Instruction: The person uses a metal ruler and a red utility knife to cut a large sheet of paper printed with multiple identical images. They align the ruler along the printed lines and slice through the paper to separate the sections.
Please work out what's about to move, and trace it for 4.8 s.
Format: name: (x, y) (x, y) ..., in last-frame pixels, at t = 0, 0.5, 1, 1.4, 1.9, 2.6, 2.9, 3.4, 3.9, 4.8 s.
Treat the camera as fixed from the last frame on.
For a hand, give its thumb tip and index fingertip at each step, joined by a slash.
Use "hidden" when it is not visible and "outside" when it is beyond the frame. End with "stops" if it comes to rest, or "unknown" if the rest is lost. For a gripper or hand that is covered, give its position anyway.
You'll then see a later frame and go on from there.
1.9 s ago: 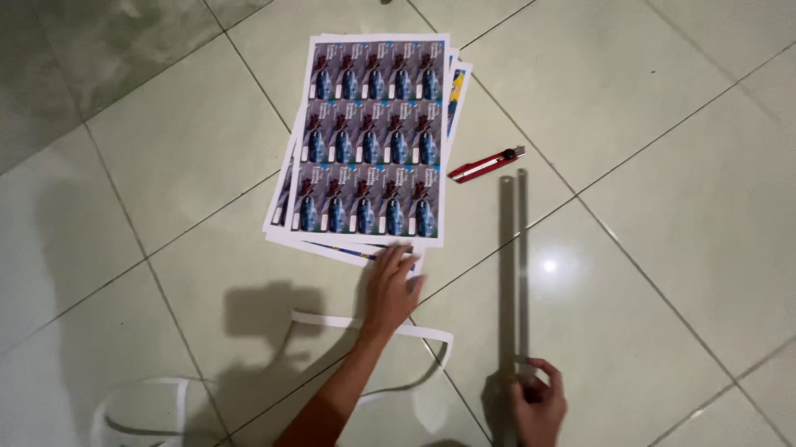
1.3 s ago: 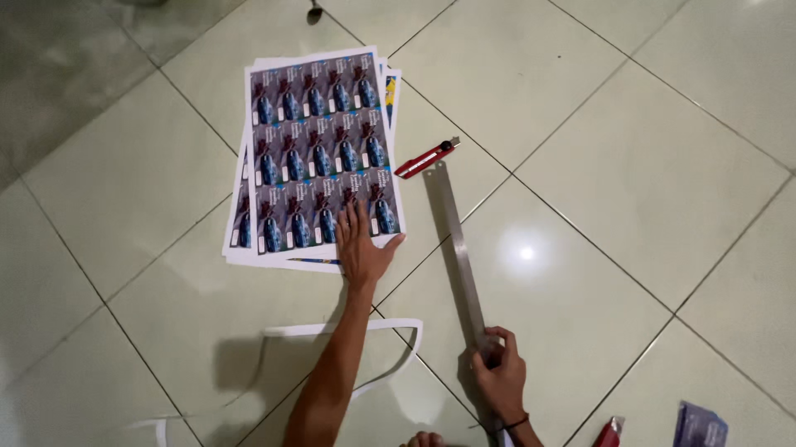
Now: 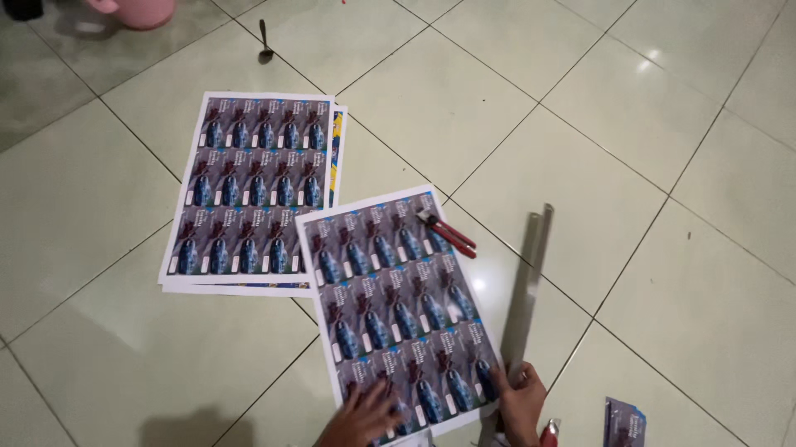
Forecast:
metal ruler: (529, 317) (517, 310) (510, 306) (419, 317) (419, 304) (416, 275) (418, 283) (431, 315) (415, 324) (469, 309)
large sheet printed with car images: (398, 310) (401, 318) (401, 318) (401, 320) (401, 308) (398, 266) (399, 276) (411, 302) (407, 319) (408, 307)
red utility knife with black knob: (448, 232) (448, 232) (448, 232) (448, 232) (451, 221) (435, 130) (446, 145) stops
white paper border strip: hidden outside (243, 342) (250, 337) stops
left hand: outside/(410, 409) outside (322, 327)/(317, 303) (427, 310)/(406, 270) (423, 298)/(417, 263) (423, 236)/(423, 209) (420, 242)/(419, 213) (429, 243)/(428, 224) (421, 375)/(398, 309) (467, 297)/(457, 253)
right hand: (493, 370)/(504, 377) (495, 374)/(508, 371) (503, 389)/(513, 388) (433, 379)/(447, 362) (457, 255)/(463, 234) (438, 142)/(443, 131) (436, 212)/(443, 213) (453, 417)/(471, 406) (449, 437)/(461, 440) (470, 406)/(487, 385)

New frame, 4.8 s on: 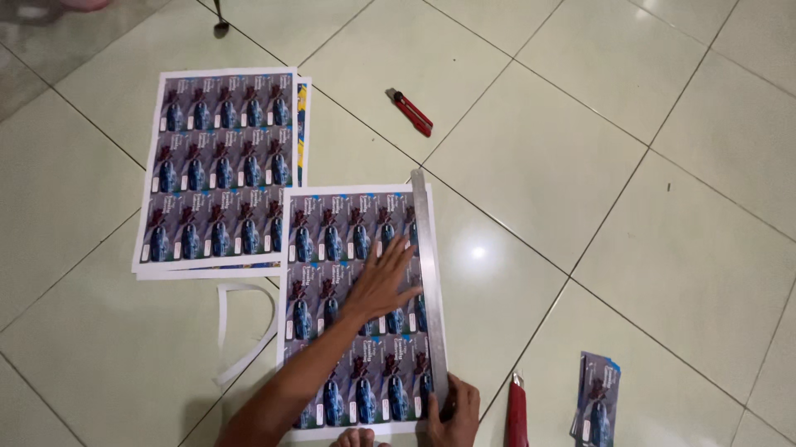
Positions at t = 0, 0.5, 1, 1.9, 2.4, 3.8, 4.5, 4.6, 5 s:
left hand: (424, 288)/(414, 242) (423, 275)/(412, 235) stops
right hand: (432, 396)/(449, 374) (421, 419)/(442, 394) (422, 418)/(438, 400) (426, 420)/(439, 405) (427, 420)/(442, 405) (430, 445)/(446, 429) stops

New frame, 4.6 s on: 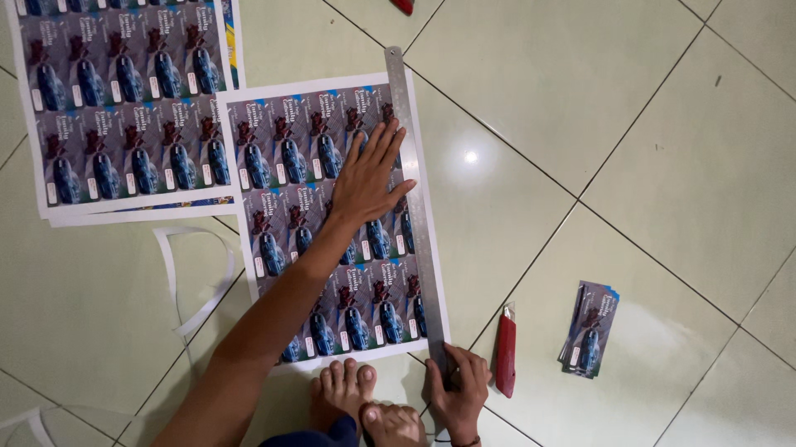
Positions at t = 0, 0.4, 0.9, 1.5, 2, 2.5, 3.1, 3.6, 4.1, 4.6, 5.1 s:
right hand: (429, 361)/(446, 346) (430, 361)/(446, 345) (428, 359)/(444, 347) (427, 358)/(443, 349) (428, 358)/(443, 349) (428, 359)/(444, 349) (430, 359)/(444, 350) (427, 359)/(443, 349) (428, 366)/(432, 353) (445, 336)/(446, 346) (439, 316)/(442, 326)

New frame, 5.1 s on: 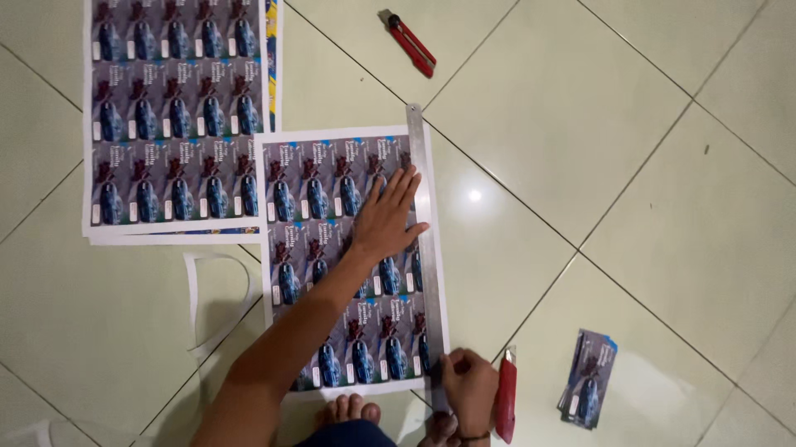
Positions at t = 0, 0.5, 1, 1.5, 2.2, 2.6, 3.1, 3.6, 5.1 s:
red utility knife with metal tip: (506, 395) (506, 395) (506, 374) (454, 210) (432, 156) (428, 154) (433, 218) (440, 315) (446, 392)
left hand: (429, 225)/(418, 174) (426, 227)/(419, 156) (439, 225)/(422, 156) (425, 229)/(421, 158) (422, 191)/(423, 149) (427, 222)/(423, 168) (421, 195)/(421, 153) (425, 227)/(418, 153) (426, 227)/(420, 154)
right hand: (443, 356)/(446, 367) (441, 323)/(444, 332) (490, 359)/(510, 352) (458, 200)/(442, 222) (433, 144)/(425, 176) (427, 139)/(421, 173) (436, 201)/(426, 240) (442, 309)/(445, 344) (450, 396)/(432, 429)

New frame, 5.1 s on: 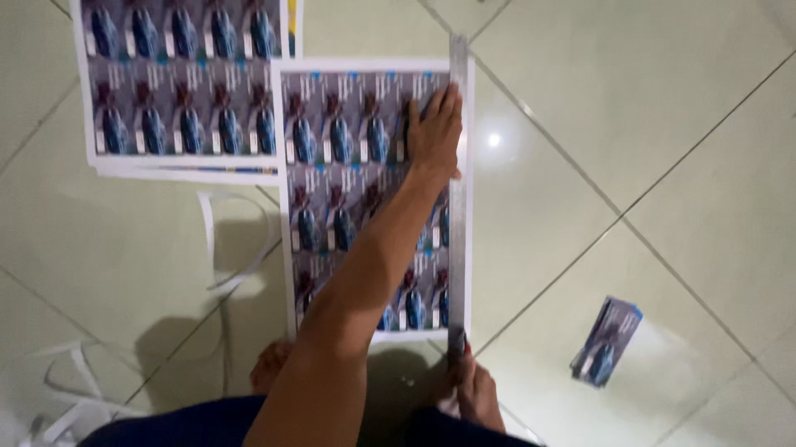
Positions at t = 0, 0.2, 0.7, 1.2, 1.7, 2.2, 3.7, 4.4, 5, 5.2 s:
metal ruler: (458, 205) (456, 202) (457, 199) (456, 209) (458, 215) (472, 239) (448, 227) (447, 220) (445, 216) (444, 214)
large sheet printed with car images: (376, 206) (376, 206) (376, 206) (376, 206) (376, 206) (384, 209) (400, 212) stops
red utility knife with metal tip: (465, 351) (464, 356) (466, 355) (485, 282) (475, 293) (489, 300) (457, 346) (467, 360) (455, 368) (453, 368)
left hand: (457, 181)/(458, 95) (456, 181)/(457, 97) (454, 180)/(458, 94) (455, 180)/(456, 92) (445, 197)/(429, 120) (412, 210)/(402, 143) (449, 182)/(448, 124) (448, 179)/(447, 120) (449, 187)/(446, 124) (448, 186)/(446, 124)
right hand: (469, 356)/(448, 384) (466, 358)/(446, 385) (466, 360)/(451, 383) (451, 286)/(471, 295) (449, 299)/(468, 309) (469, 301)/(480, 304) (433, 344)/(454, 336) (436, 356)/(460, 362) (429, 364)/(451, 361) (428, 364)/(448, 360)

